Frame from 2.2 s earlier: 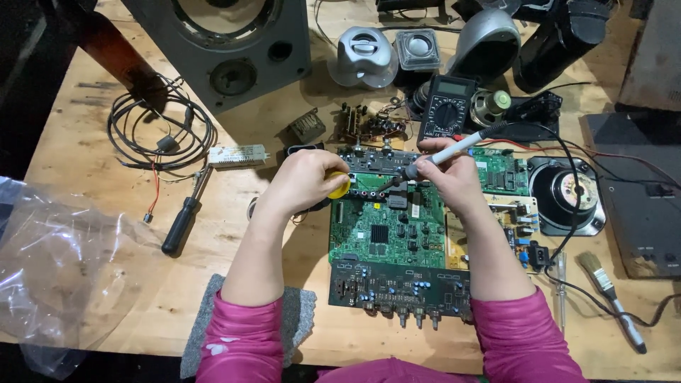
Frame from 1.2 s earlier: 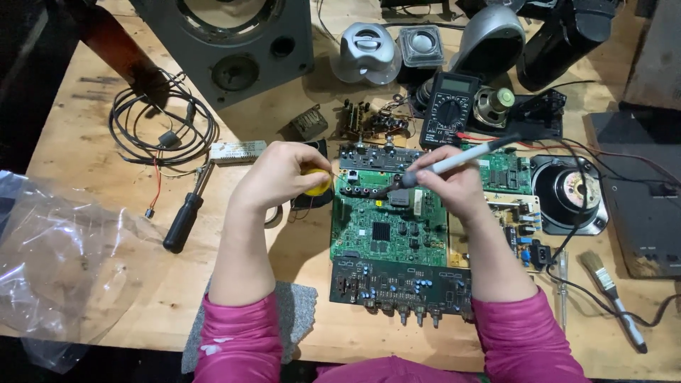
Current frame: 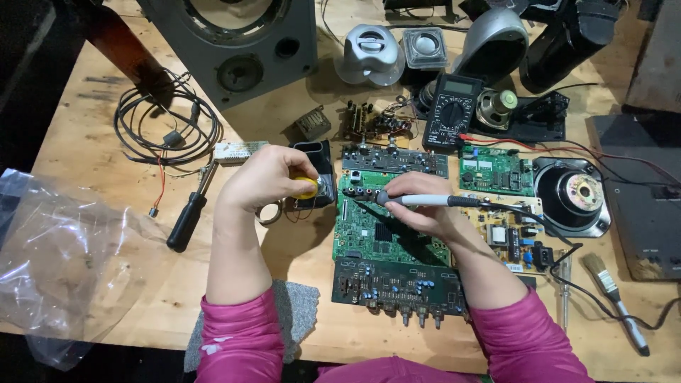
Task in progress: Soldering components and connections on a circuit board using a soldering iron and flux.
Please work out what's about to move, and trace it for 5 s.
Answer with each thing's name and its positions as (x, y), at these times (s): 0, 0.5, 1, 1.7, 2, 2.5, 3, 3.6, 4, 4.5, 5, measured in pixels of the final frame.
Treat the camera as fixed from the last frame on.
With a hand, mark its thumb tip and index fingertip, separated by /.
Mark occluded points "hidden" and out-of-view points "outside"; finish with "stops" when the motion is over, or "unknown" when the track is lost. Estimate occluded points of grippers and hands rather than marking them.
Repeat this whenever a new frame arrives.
grey soldering iron: (417, 200) (417, 200) (421, 197) (428, 195) (427, 195) (436, 194) (438, 193) (438, 189) (429, 193) stops
small yellow solder spool: (305, 188) (308, 189) (315, 191) (325, 191) (330, 191) (336, 187) (338, 187) (314, 185) stops
left hand: (315, 192)/(317, 182) (321, 190)/(324, 183) (328, 191)/(330, 185) (334, 193)/(339, 188) (341, 195)/(344, 190) (347, 195)/(349, 190) (351, 195)/(352, 189) (324, 191)/(327, 182) stops
right hand: (384, 203)/(386, 197) (382, 202)/(385, 196) (387, 201)/(390, 195) (393, 199)/(395, 194) (392, 200)/(396, 195) (403, 196)/(405, 195) (406, 194)/(408, 195) (402, 193)/(404, 188) (395, 195)/(397, 188) stops

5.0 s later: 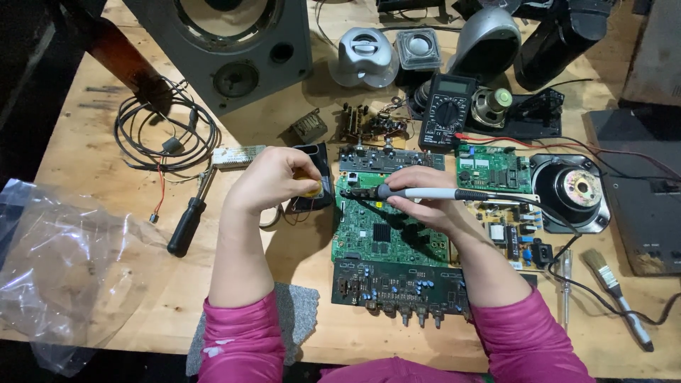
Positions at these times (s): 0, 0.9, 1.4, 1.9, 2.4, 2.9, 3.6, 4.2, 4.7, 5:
left hand: (318, 190)/(322, 182) (323, 189)/(327, 181) (323, 188)/(327, 181) (324, 186)/(328, 179) (323, 183)/(328, 178) (329, 180)/(335, 175) stops

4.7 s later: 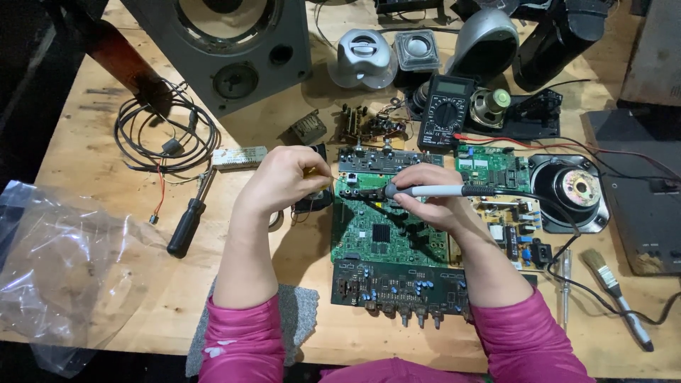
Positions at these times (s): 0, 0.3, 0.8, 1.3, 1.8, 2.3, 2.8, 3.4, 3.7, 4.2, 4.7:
grey soldering iron: (427, 190) (427, 190) (426, 191) (426, 191) (428, 190) (439, 185) (438, 185) (434, 188) (434, 188) (449, 182) (444, 184)
small yellow solder spool: (317, 180) (316, 180) (313, 178) (319, 178) (320, 177) (325, 176) (325, 176) (325, 177) (326, 177) (330, 178) (334, 179)
left hand: (328, 180)/(332, 177) (329, 183)/(332, 179) (326, 185)/(330, 182) (331, 183)/(334, 180) (332, 180)/(336, 178) (338, 182)/(342, 180) (338, 183)/(342, 181) (339, 184)/(342, 181) (339, 183)/(344, 181) (345, 183)/(349, 180) (348, 186)/(351, 183)
right hand: (393, 194)/(395, 187) (393, 194)/(396, 187) (393, 194)/(395, 187) (393, 195)/(394, 187) (395, 194)/(397, 187) (403, 190)/(406, 186) (402, 191)/(405, 187) (398, 192)/(401, 187) (397, 193)/(401, 188) (412, 186)/(415, 183) (410, 188)/(413, 185)

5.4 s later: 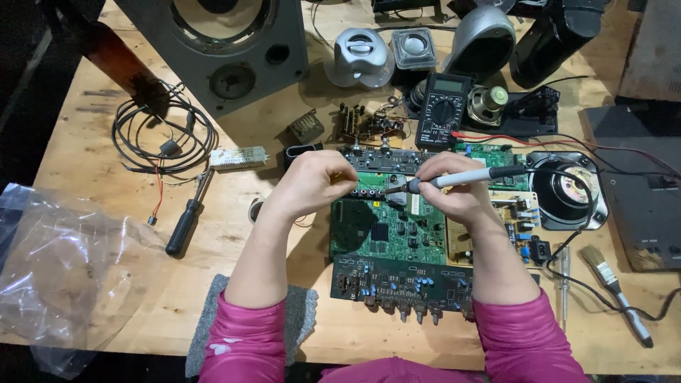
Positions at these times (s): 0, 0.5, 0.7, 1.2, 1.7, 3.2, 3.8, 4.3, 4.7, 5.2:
grey soldering iron: (451, 179) (448, 180) (448, 180) (445, 179) (451, 184) (537, 315) (549, 300) (556, 304) (586, 296) (583, 290)
small yellow solder spool: (339, 180) (340, 180) (341, 180) (345, 182) (326, 173) (370, 280) (366, 284) (365, 288) stops
left hand: (355, 186)/(358, 183) (356, 187)/(360, 183) (356, 188)/(359, 184) (358, 188)/(362, 184) (335, 172)/(341, 168) (376, 273)/(374, 264) (371, 277)/(367, 266) (367, 282)/(363, 271) (364, 283)/(359, 275) (366, 286)/(360, 279)
right hand: (417, 182)/(421, 183) (415, 182)/(418, 183) (414, 182)/(417, 182) (412, 182)/(414, 178) (403, 189)/(398, 189) (477, 292)/(479, 293) (491, 278)/(492, 279) (493, 276)/(495, 280) (518, 267)/(520, 271) (525, 258)/(526, 262)

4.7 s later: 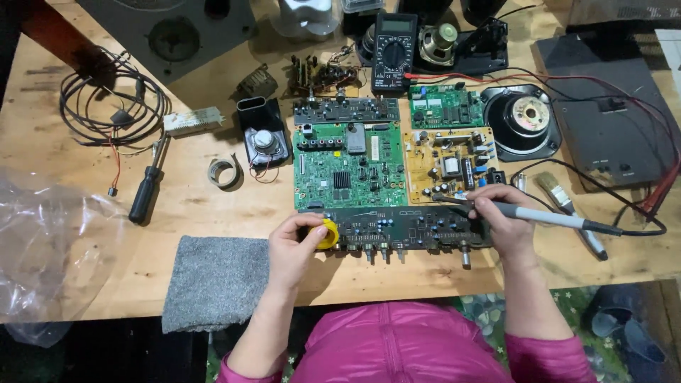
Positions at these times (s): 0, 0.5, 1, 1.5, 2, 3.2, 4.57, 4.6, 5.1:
grey soldering iron: (535, 215) (536, 212) (550, 190) (440, 112) (423, 129) (436, 128) (433, 131) (433, 131) (418, 136)
small yellow solder spool: (326, 234) (329, 237) (314, 227) (309, 133) (309, 136) (314, 137) (326, 145) (326, 145) (310, 150)
left hand: (327, 229)/(322, 223) (329, 231)/(322, 225) (312, 223)/(309, 217) (315, 125)/(315, 117) (314, 127)/(313, 120) (321, 128)/(321, 123) (330, 137)/(331, 134) (327, 137)/(328, 134) (314, 144)/(316, 139)
right hand: (474, 198)/(476, 202) (483, 191)/(484, 195) (503, 176)/(500, 181) (386, 116)/(392, 109) (372, 123)/(378, 120) (387, 118)/(393, 119) (385, 126)/(387, 129) (384, 128)/(387, 130) (371, 143)/(375, 143)

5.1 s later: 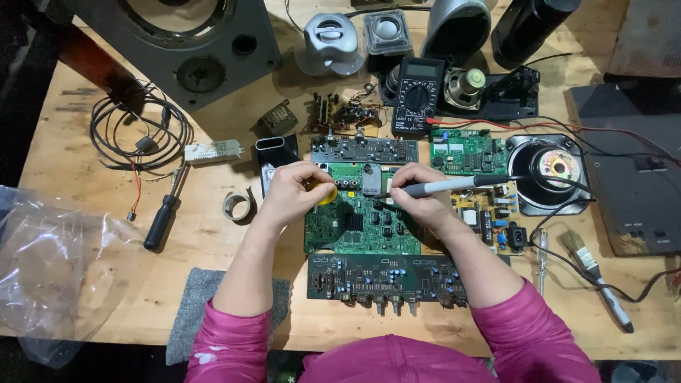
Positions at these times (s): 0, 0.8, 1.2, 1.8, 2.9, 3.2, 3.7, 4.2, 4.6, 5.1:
grey soldering iron: (437, 186) (427, 196) (426, 197) (427, 196) (432, 190) (436, 189) (452, 179) (440, 181) (456, 178) (457, 175)
small yellow solder spool: (326, 193) (315, 193) (318, 194) (319, 192) (326, 198) (329, 198) (330, 197) (332, 197) (343, 198) (350, 194)
left hand: (331, 186)/(333, 182) (322, 190)/(323, 187) (324, 192)/(325, 188) (325, 188)/(326, 184) (332, 196)/(336, 194) (335, 196)/(338, 195) (338, 193)/(340, 191) (341, 195)/(343, 193) (351, 191)/(352, 189) (362, 189)/(362, 186)
right hand: (388, 188)/(393, 188) (378, 194)/(381, 195) (377, 196)/(379, 195) (379, 192)/(381, 192) (384, 188)/(390, 195) (387, 185)/(393, 194) (404, 172)/(407, 184) (394, 178)/(398, 188) (411, 168)/(415, 180) (412, 161)/(415, 170)

